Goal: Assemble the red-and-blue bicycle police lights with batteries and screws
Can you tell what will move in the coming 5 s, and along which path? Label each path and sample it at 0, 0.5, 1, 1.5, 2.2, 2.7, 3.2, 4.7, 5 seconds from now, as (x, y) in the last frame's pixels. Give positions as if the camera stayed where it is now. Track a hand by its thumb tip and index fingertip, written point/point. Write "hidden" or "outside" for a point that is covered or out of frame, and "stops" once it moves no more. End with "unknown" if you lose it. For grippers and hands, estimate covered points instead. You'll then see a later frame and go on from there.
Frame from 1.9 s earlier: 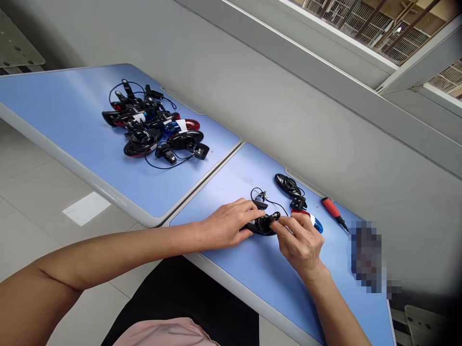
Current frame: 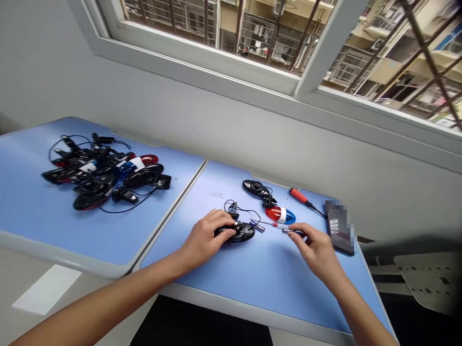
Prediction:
blue and silver AA battery: (291, 232) (276, 231) (267, 232) stops
small clear and red screwdriver: (275, 225) (275, 225) (277, 224) (285, 233) (261, 229) (257, 221) (256, 223) (244, 228) (241, 229)
left hand: (233, 228)/(238, 230) (233, 229)/(238, 230) (234, 229)/(238, 230) (234, 228)/(239, 229) (234, 229)/(238, 229) (236, 239)/(240, 226) stops
right hand: (291, 234)/(290, 233) (282, 235)/(280, 231) (285, 224)/(280, 224) (295, 234)/(294, 230) (268, 230)/(265, 231) (260, 216)/(264, 225) (262, 221)/(268, 226) (265, 223)/(266, 235) (256, 224)/(262, 232)

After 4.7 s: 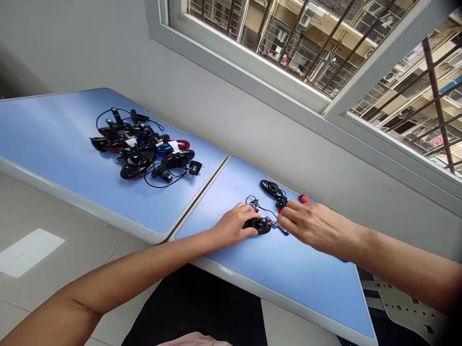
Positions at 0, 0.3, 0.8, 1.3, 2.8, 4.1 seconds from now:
small clear and red screwdriver: (277, 220) (276, 221) (279, 221) (278, 222) (277, 220) (272, 207)
left hand: (256, 232)/(263, 222) (256, 232)/(263, 222) (256, 232)/(264, 222) (256, 232)/(263, 223) (256, 233)/(264, 221) (266, 243)/(266, 220)
right hand: (294, 219)/(292, 229) (289, 219)/(290, 227) (287, 216)/(293, 228) (292, 217)/(298, 226) (286, 218)/(295, 227) (273, 222)/(275, 210)

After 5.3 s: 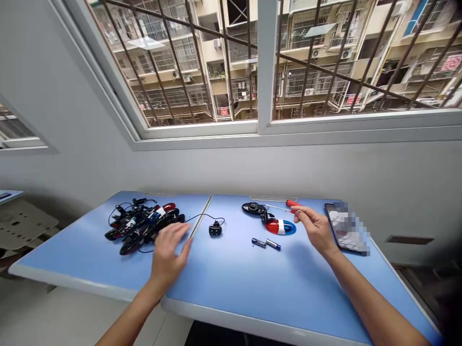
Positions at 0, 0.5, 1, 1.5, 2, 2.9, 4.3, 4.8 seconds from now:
black oval bicycle light with wired switch: (169, 224) (169, 236) stops
black oval light base with wired switch: (254, 209) (254, 209) (254, 209) (255, 210) (246, 215) (238, 224) (239, 234) (241, 234)
small clear and red screwdriver: (290, 210) (309, 240) (300, 241) (292, 238) stops
left hand: (192, 238)/(193, 226) (264, 256)/(262, 243) (248, 222)/(251, 213) (253, 216)/(257, 204) (247, 210)/(251, 213) (240, 213)/(244, 217) (232, 236)/(236, 224) (234, 235)/(239, 227)
right hand: (299, 212)/(292, 211) (311, 233)/(312, 238) (301, 228)/(306, 229) (288, 231)/(285, 228) (277, 243)/(274, 234) (279, 245)/(276, 246) (269, 240)/(265, 240) (270, 242)/(265, 240)

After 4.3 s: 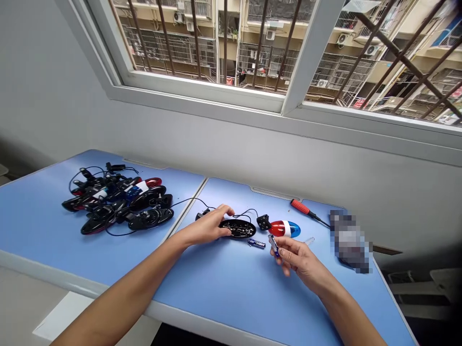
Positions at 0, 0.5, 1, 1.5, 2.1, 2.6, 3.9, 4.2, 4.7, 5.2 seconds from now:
blue and silver AA battery: (274, 246) (275, 252) (250, 221) (237, 219) (237, 218) (242, 220) (242, 227) stops
blue and silver AA battery: (257, 244) (257, 244) (257, 244) (257, 244) (257, 244) (257, 244) (267, 238) (254, 239) (248, 233) (245, 233)
left hand: (230, 231)/(234, 217) (232, 231)/(238, 221) (234, 226)/(243, 214) (236, 223)/(240, 211) (239, 223)/(240, 214) (237, 224)/(238, 212) (239, 231)/(244, 220) (240, 230)/(247, 223) (235, 242)/(249, 222) (238, 243)/(248, 222)
right hand: (277, 249)/(269, 243) (280, 254)/(271, 246) (256, 213)/(247, 214) (243, 215)/(239, 217) (243, 220)/(237, 220) (255, 218)/(248, 206) (268, 235)/(266, 223) (256, 239)/(261, 239) (255, 235)/(253, 232) (253, 233)/(249, 232)

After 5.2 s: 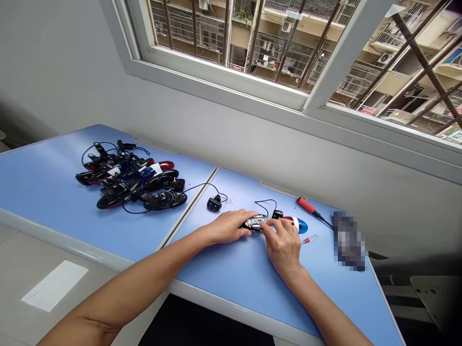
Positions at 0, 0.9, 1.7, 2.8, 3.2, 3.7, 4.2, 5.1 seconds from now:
right hand: (266, 226)/(261, 224) (262, 224)/(258, 227) (267, 227)/(258, 225) (266, 222)/(260, 219) (267, 225)/(262, 224) (266, 222)/(261, 222) (257, 223)/(251, 229) (276, 225)/(270, 226)

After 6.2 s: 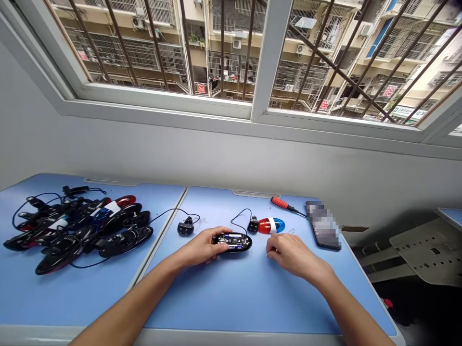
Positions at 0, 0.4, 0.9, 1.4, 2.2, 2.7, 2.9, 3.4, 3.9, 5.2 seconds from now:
black oval light base with wired switch: (232, 243) (234, 246) (237, 248) (237, 248) (238, 249) (241, 250) (241, 249) (240, 250) (239, 238) (240, 252)
red, white and blue light cover: (271, 226) (271, 226) (271, 227) (268, 210) (236, 239) (239, 243) (240, 241) (240, 244) (239, 247) hidden
blue and silver AA battery: (232, 237) (235, 240) (237, 245) (237, 245) hidden hidden hidden hidden hidden hidden
blue and silver AA battery: (232, 243) (236, 246) (238, 251) (238, 251) hidden hidden hidden hidden hidden hidden
left hand: (231, 246)/(233, 232) (231, 245)/(234, 235) (271, 235)/(274, 224) (277, 222)/(277, 211) (235, 251)/(245, 234) (236, 255)/(249, 231) (235, 256)/(242, 225) (232, 250)/(239, 230) (234, 252)/(238, 234) (240, 264)/(243, 240)
right hand: (274, 250)/(272, 257) (287, 248)/(284, 253) (293, 230)/(289, 236) (297, 225)/(293, 229) (277, 234)/(274, 237) (258, 244)/(252, 233) (257, 245)/(251, 236) (253, 247)/(249, 237) (256, 248)/(256, 241) (253, 255)/(252, 245)

